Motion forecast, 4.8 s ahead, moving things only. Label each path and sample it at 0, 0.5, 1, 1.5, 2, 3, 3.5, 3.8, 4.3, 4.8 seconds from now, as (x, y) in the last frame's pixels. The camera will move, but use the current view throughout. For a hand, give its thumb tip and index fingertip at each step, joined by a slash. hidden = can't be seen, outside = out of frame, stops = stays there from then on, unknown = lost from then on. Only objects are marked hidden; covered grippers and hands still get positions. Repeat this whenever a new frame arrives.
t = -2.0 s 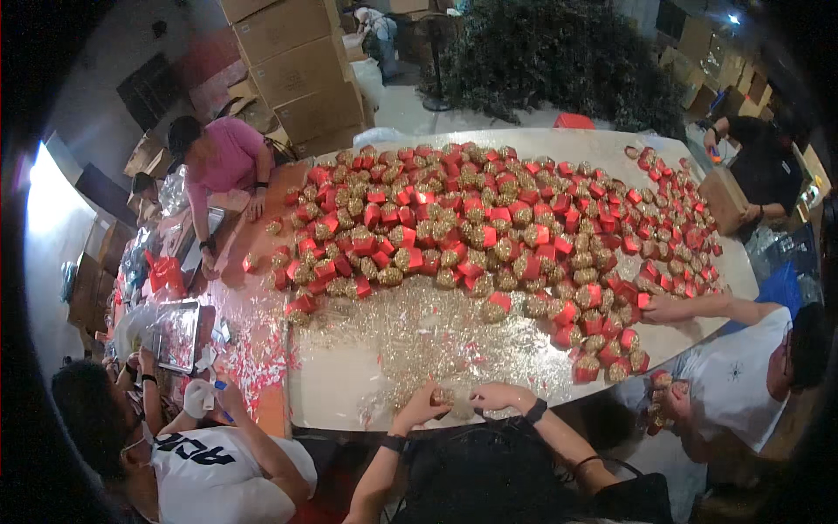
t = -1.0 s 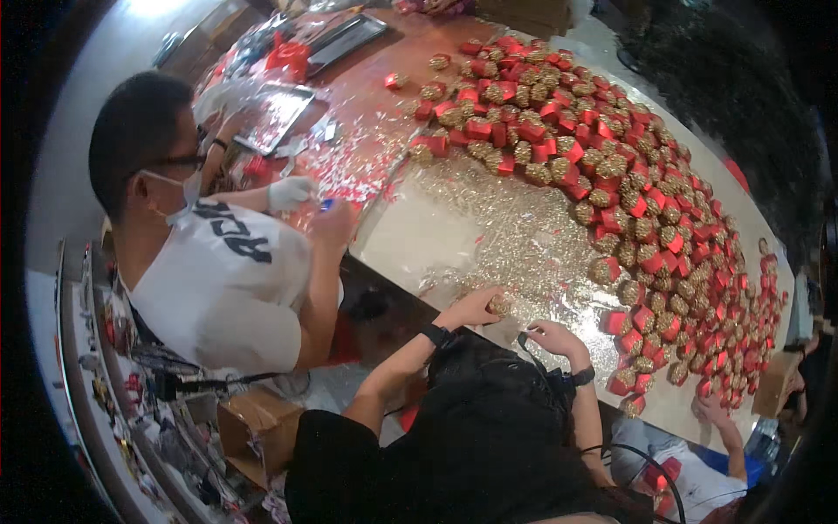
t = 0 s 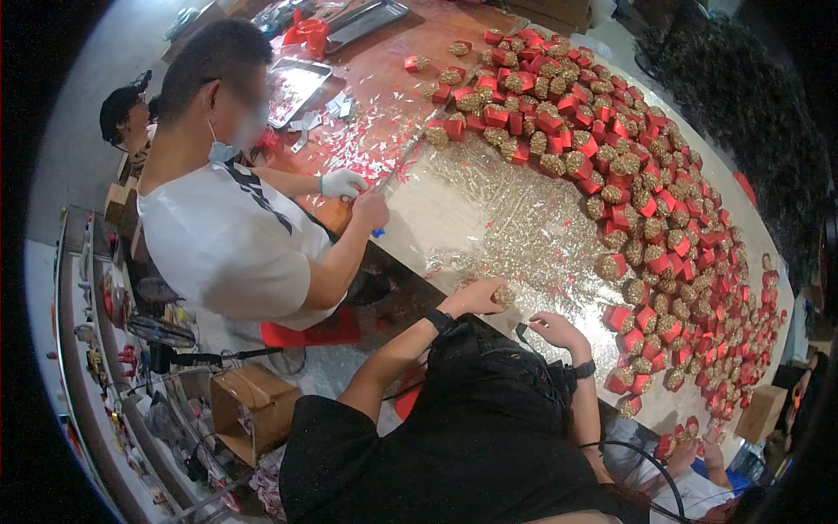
gold glitter ornament with red base: (504, 297) (501, 302) (487, 301) (460, 299) (452, 292) (563, 288) (581, 306) (713, 339) hidden hidden
gold glitter ornament with red base: (610, 266) (610, 266) (610, 266) (610, 266) (610, 266) (610, 266) (610, 266) (611, 265) (594, 275) (459, 269)
small red card tag: hidden hidden hidden (439, 212) (454, 218) (591, 274) (612, 299) hidden hidden hidden
left hand: (502, 310)/(504, 289) (500, 314)/(503, 292) (487, 312)/(489, 291) (460, 314)/(458, 293) (459, 302)/(454, 287) (565, 303)/(570, 273) (579, 325)/(582, 295) (610, 278)/(597, 253) (595, 268)/(585, 261) (457, 264)/(460, 257)
right hand: (531, 325)/(531, 322) (529, 328)/(531, 328) (520, 322)/(519, 320) (472, 228)/(470, 223) (459, 214)/(462, 214) (586, 282)/(584, 280) (603, 302)/(602, 303) (681, 352)/(696, 347) (603, 354)/(606, 352) (565, 303)/(566, 297)

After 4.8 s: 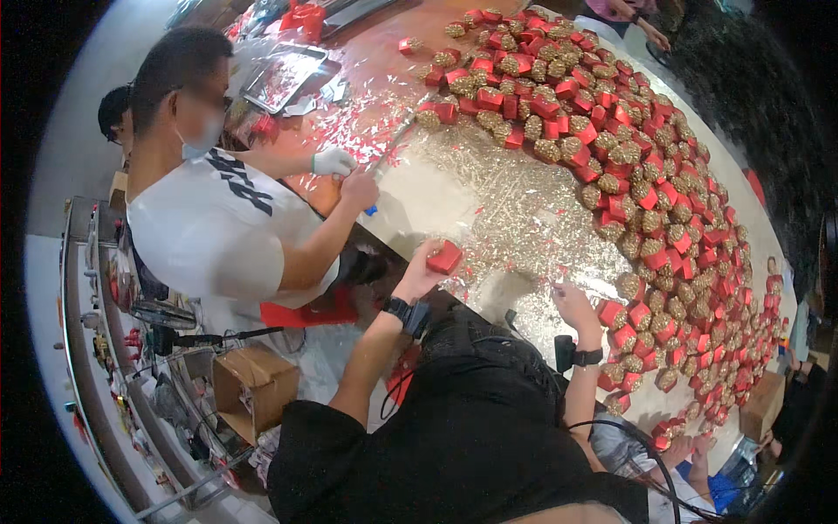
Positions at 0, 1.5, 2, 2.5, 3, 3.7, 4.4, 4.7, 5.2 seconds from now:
gold glitter ornament with red base: (444, 257) (444, 282) (428, 288) (473, 255) (530, 286) (565, 315) hidden hidden hidden
gold glitter ornament with red base: hidden hidden hidden hidden hidden hidden hidden (616, 211) (494, 267)
small red card tag: hidden (420, 199) (456, 208) (488, 238) (566, 285) (594, 315) hidden hidden hidden
left hand: (442, 251)/(446, 244) (451, 275)/(448, 266) (437, 291)/(429, 279) (481, 266)/(475, 243) (533, 299)/(533, 271) (561, 332)/(575, 297) (476, 253)/(474, 239) (453, 270)/(443, 265) (497, 291)/(501, 257)
right hand: (554, 294)/(556, 288) (514, 306)/(523, 305) (476, 215)/(474, 207) (499, 250)/(496, 243) (550, 279)/(551, 277) (582, 310)/(584, 308) (594, 251)/(610, 245) (629, 195)/(625, 207) (491, 277)/(493, 253)

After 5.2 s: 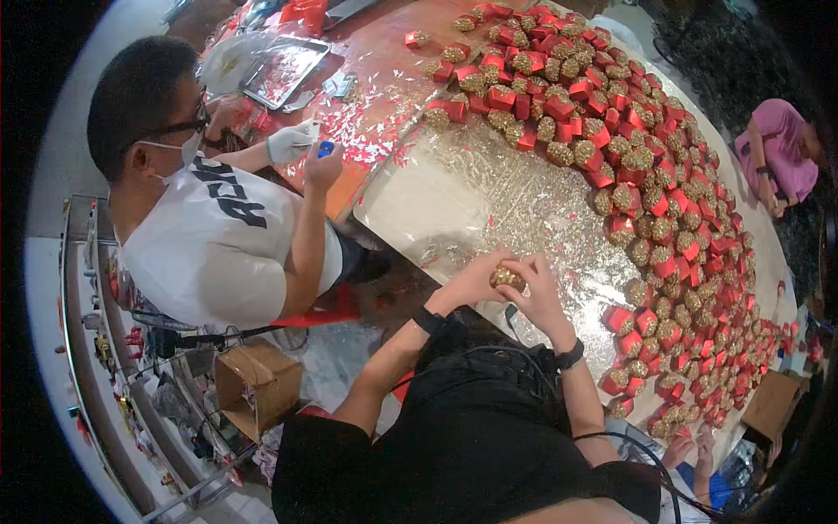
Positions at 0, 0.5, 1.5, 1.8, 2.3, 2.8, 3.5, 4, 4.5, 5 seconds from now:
gold glitter ornament with red base: (507, 276) (515, 290) (516, 282) (522, 283) (520, 280) (518, 280) (513, 280) (483, 300) (467, 284) (522, 267)
small red card tag: hidden hidden hidden hidden hidden hidden hidden (495, 237) (501, 242) (540, 250)
left hand: (509, 301)/(514, 265) (514, 306)/(520, 278) (520, 300)/(524, 272) (525, 300)/(527, 269) (522, 298)/(524, 269) (520, 299)/(522, 270) (515, 299)/(518, 267) (487, 313)/(485, 289) (481, 298)/(466, 279) (522, 253)/(528, 255)
right hand: (504, 288)/(507, 263) (539, 313)/(538, 301) (548, 315)/(546, 307) (548, 318)/(547, 312) (547, 316)/(550, 309) (546, 318)/(549, 309) (544, 317)/(547, 308) (508, 246)/(513, 235) (506, 230)/(506, 235) (548, 259)/(545, 251)

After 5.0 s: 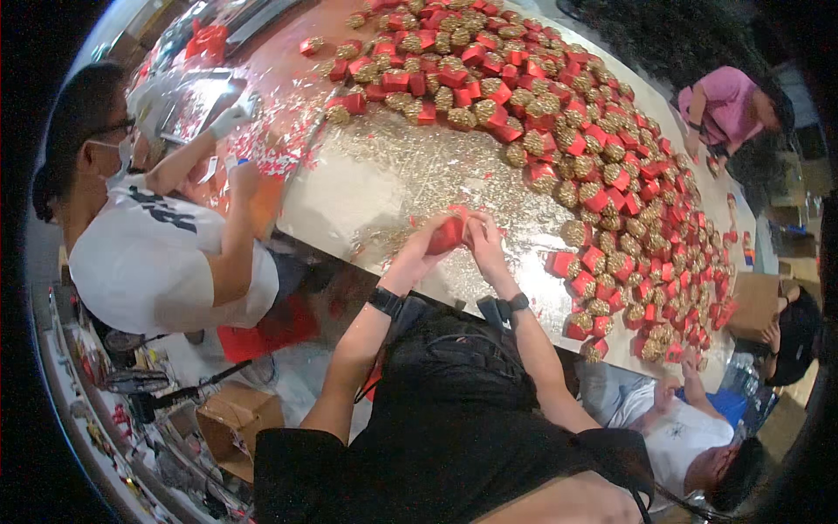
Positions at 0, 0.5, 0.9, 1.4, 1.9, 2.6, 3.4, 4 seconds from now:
gold glitter ornament with red base: (446, 234) (479, 244) (493, 246) (511, 257) (516, 268) (540, 259) (539, 269) (533, 281)
small red card tag: (461, 214) (509, 229) (550, 243) (543, 259) (548, 277) (576, 271) (601, 280) (580, 303)
left hand: (441, 219)/(450, 220) (475, 221)/(486, 229) (498, 259)/(493, 228) (512, 275)/(517, 243) (507, 286)/(522, 255) (533, 278)/(547, 238) (532, 291)/(548, 250) (518, 304)/(539, 265)
right hand: (471, 220)/(467, 214) (489, 252)/(490, 233) (535, 251)/(529, 244) (533, 254)/(532, 244) (539, 277)/(535, 266) (564, 272)/(567, 255) (580, 276)/(583, 264) (563, 292)/(562, 278)

